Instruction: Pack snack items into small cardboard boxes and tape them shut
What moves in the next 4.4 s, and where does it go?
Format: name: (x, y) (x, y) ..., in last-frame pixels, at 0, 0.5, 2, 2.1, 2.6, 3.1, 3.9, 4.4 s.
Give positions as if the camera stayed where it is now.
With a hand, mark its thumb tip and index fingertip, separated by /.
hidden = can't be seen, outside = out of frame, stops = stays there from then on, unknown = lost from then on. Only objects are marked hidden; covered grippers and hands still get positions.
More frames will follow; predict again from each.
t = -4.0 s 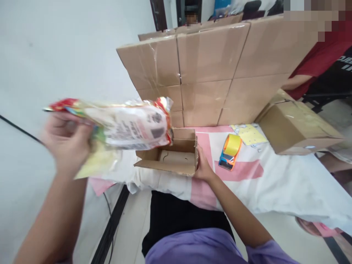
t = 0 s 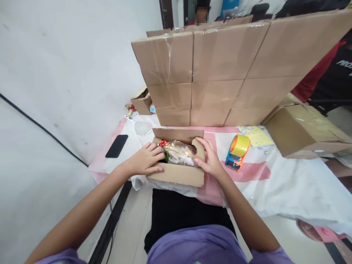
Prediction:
small taped cardboard box: (177, 159) (176, 157) (178, 151) (178, 149) (178, 150) (178, 150) (183, 155) (181, 154)
left hand: (164, 170)/(162, 162) (143, 156)/(142, 142) (145, 134)/(145, 133) (143, 129)/(142, 129) (141, 117)/(139, 116) (158, 148)/(157, 130) (178, 148)/(179, 140) (185, 173)/(182, 153)
right hand: (192, 158)/(195, 138) (200, 153)/(201, 140) (197, 152)/(202, 135) (197, 152)/(202, 135) (197, 150)/(202, 135) (195, 147)/(207, 129) (205, 150)/(203, 141) (246, 145)/(246, 144)

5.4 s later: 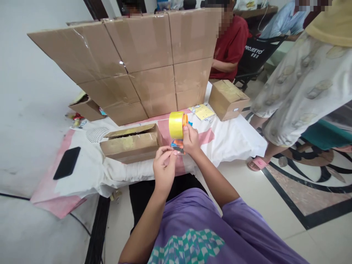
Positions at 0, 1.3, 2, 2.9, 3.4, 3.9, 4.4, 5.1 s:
orange and blue dispenser with yellow tape: (178, 131) (188, 150) (185, 130) stops
strip of clear tape: hidden hidden (157, 150) (146, 138) (139, 138) (140, 133) (140, 133) hidden
left hand: (174, 151)/(179, 154) (185, 169)/(185, 172) (158, 151)/(152, 143) (137, 138)/(141, 136) (140, 146)/(145, 138) (145, 149)/(147, 137) (146, 151)/(147, 136) (168, 126)/(170, 124)
right hand: (184, 124)/(183, 134) (198, 135)/(192, 143) (182, 122)/(183, 123) (152, 130)/(157, 133) (148, 130)/(150, 131) (191, 105)/(190, 107) (192, 112)/(193, 113) (188, 115)/(185, 115)

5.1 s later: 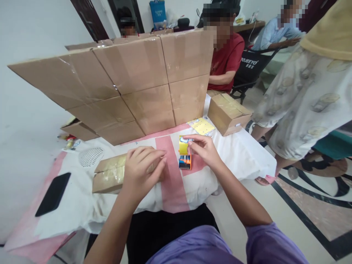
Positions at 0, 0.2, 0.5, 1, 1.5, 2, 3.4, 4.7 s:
small taped cardboard box: (118, 174) (118, 174) (118, 174) (118, 174) (118, 174) (118, 174) (130, 171) (131, 178)
small blue and white sticker: (185, 139) (185, 149) (182, 158) (183, 152) (175, 148) (167, 155) (158, 171) hidden
left hand: (163, 158)/(166, 156) (181, 158)/(182, 153) (177, 162)/(179, 162) (181, 157)/(179, 152) (173, 150)/(178, 147) (165, 160)/(169, 153) (118, 167)/(116, 158) (116, 174)/(117, 161)
right hand: (186, 142)/(183, 140) (186, 151)/(183, 141) (184, 160)/(181, 150) (186, 151)/(186, 151) (191, 143)/(192, 144) (201, 129)/(200, 126) (158, 169)/(159, 170) (152, 203)/(157, 169)

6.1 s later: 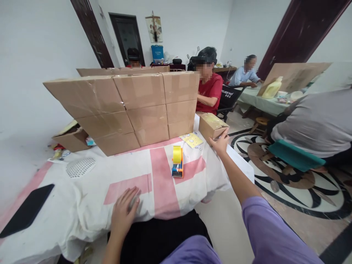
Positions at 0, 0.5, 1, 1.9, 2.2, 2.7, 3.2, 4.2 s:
small taped cardboard box: (212, 127) (204, 120) stops
small taped cardboard box: (72, 138) (72, 138) (72, 132) (113, 218) (122, 209) (132, 190) (132, 189) (134, 193)
left hand: (138, 200)/(139, 190) (95, 192)/(100, 183) (77, 132)/(73, 132) (47, 241)/(63, 227) (70, 223)/(79, 213) (71, 210)/(96, 191) (122, 172)/(127, 167) (120, 182)/(124, 178)
right hand: (210, 139)/(229, 130) (206, 140)/(219, 132) (210, 169)/(216, 164) (148, 217)/(148, 167) (152, 232)/(164, 166) (150, 205)/(162, 165) unknown

